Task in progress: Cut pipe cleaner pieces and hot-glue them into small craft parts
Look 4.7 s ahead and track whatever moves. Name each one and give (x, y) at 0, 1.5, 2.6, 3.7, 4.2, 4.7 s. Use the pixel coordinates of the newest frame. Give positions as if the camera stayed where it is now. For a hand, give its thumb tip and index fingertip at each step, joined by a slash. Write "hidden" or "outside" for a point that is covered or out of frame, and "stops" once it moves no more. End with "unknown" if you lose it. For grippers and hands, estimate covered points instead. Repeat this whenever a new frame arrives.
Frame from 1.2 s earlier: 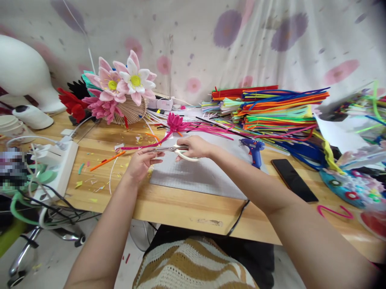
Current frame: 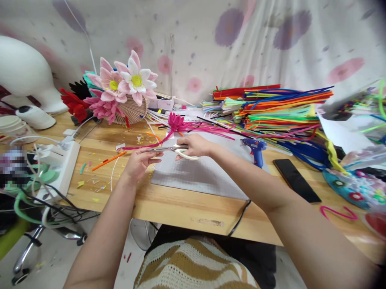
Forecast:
white-handled scissors: (177, 149) (181, 148) (179, 148) (187, 141) (195, 142) (218, 139)
small yellow strip: hidden (160, 147) hidden (161, 149) (169, 152) (182, 148)
left hand: (155, 154)/(156, 152) (164, 151)/(162, 152) (161, 149)/(159, 151) (164, 152)/(164, 151) (170, 153)/(169, 152) (185, 148)/(183, 148)
right hand: (176, 160)/(182, 151) (180, 158)/(187, 150) (178, 157)/(186, 149) (185, 148)/(192, 145) (193, 151)/(200, 148) (218, 148)/(219, 145)

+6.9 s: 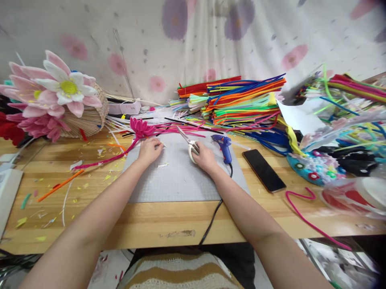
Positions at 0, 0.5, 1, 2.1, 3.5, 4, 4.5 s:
white-handled scissors: (190, 144) (193, 146) (197, 149) stops
left hand: (162, 145)/(163, 146) (159, 144)/(162, 145) (152, 144)/(154, 145) (137, 155)/(124, 153) (161, 167)/(160, 158) (167, 163)/(165, 156) (139, 152)/(142, 148)
right hand: (192, 151)/(193, 146) (198, 149)/(199, 142) (169, 146)/(167, 139) (187, 152)/(185, 146) (174, 162)/(170, 152) (167, 162)/(170, 151) (170, 158)/(172, 152)

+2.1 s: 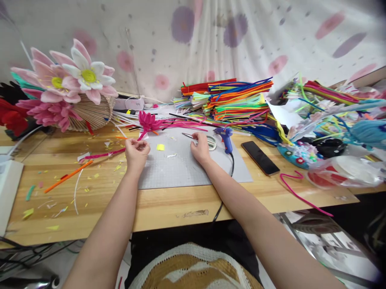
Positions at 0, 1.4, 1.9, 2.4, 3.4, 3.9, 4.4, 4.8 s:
left hand: (149, 145)/(136, 142) (170, 157)/(169, 149) (177, 151)/(175, 145) (151, 141)/(154, 138) (115, 141)/(105, 136) (164, 153)/(161, 140) (169, 156)/(170, 146) (169, 157)/(170, 146)
right hand: (194, 143)/(191, 137) (182, 152)/(178, 143) (178, 150)/(179, 141) (180, 147)/(180, 143) (179, 151)/(176, 145) (178, 155)/(172, 147) (180, 153)/(175, 144) (178, 155)/(173, 146)

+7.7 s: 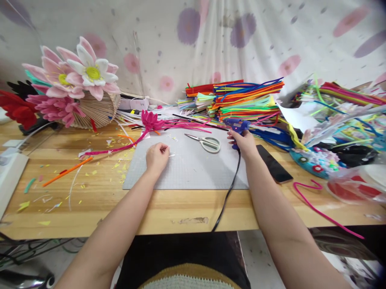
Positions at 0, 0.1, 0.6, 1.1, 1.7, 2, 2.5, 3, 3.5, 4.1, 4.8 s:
blue hot glue gun: (237, 127) (237, 125) (193, 148) (192, 149) (192, 148) (192, 148) (196, 147) (197, 148) (196, 148) (212, 144) (233, 140)
left hand: (168, 148)/(168, 150) (168, 148)/(168, 150) (168, 150)/(168, 152) (169, 150)/(169, 152) (169, 150)/(169, 152) (169, 150)/(169, 152) (169, 148)/(169, 149) (170, 149)/(170, 151) (170, 148)/(169, 151) (162, 143)/(161, 145) (152, 141)/(151, 142)
right hand: (228, 131)/(229, 133) (224, 130)/(223, 133) (188, 153)/(190, 152) (187, 154)/(188, 153) (187, 154)/(189, 154) (187, 154)/(189, 154) stops

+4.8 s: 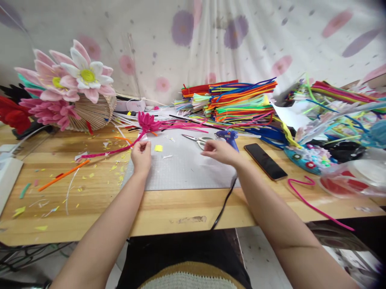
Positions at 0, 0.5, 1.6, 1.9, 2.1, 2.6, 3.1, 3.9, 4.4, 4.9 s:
small yellow strip: (173, 140) hidden (177, 155) (178, 155) (178, 155) (177, 154) (176, 153) (176, 147) stops
small white stem piece: (168, 157) hidden (173, 159) (174, 160) (174, 160) (175, 159) (174, 157) (174, 150) stops
left hand: (149, 142)/(149, 144) (149, 143)/(148, 144) (172, 158)/(173, 158) (172, 158)/(173, 159) (172, 158)/(173, 159) (171, 157)/(172, 158) (171, 158)/(172, 159) (175, 148)/(176, 150) stops
right hand: (202, 153)/(208, 152) (164, 150)/(160, 144) (180, 155)/(178, 149) (179, 156)/(177, 149) (180, 156)/(177, 149) (178, 156)/(177, 147) (176, 159)/(177, 147) (176, 151)/(182, 141) stops

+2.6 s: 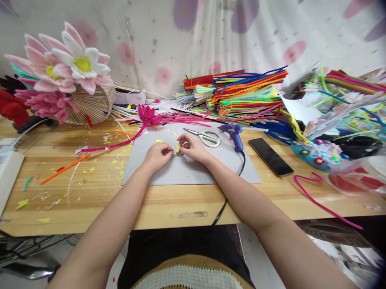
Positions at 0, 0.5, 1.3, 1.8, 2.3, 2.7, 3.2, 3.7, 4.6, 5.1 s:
small white stem piece: (176, 153) (175, 152) (175, 145) (173, 146) (173, 146) (175, 145) (174, 145) (174, 146) (172, 148) (172, 149)
left hand: (172, 152)/(173, 153) (172, 152)/(173, 153) (176, 142)/(177, 145) (175, 141)/(175, 145) (173, 140)/(174, 145) (178, 143)/(177, 144) (176, 143)/(175, 145) (176, 140)/(175, 144) (177, 141)/(173, 143) (177, 141)/(170, 144)
right hand: (179, 151)/(178, 142) (178, 153)/(178, 141) (177, 145)/(183, 135) (176, 145)/(181, 135) (176, 146)/(182, 136) (178, 146)/(182, 136) (177, 142)/(182, 135) (178, 140)/(183, 135) (175, 142)/(181, 136) (173, 147)/(178, 137)

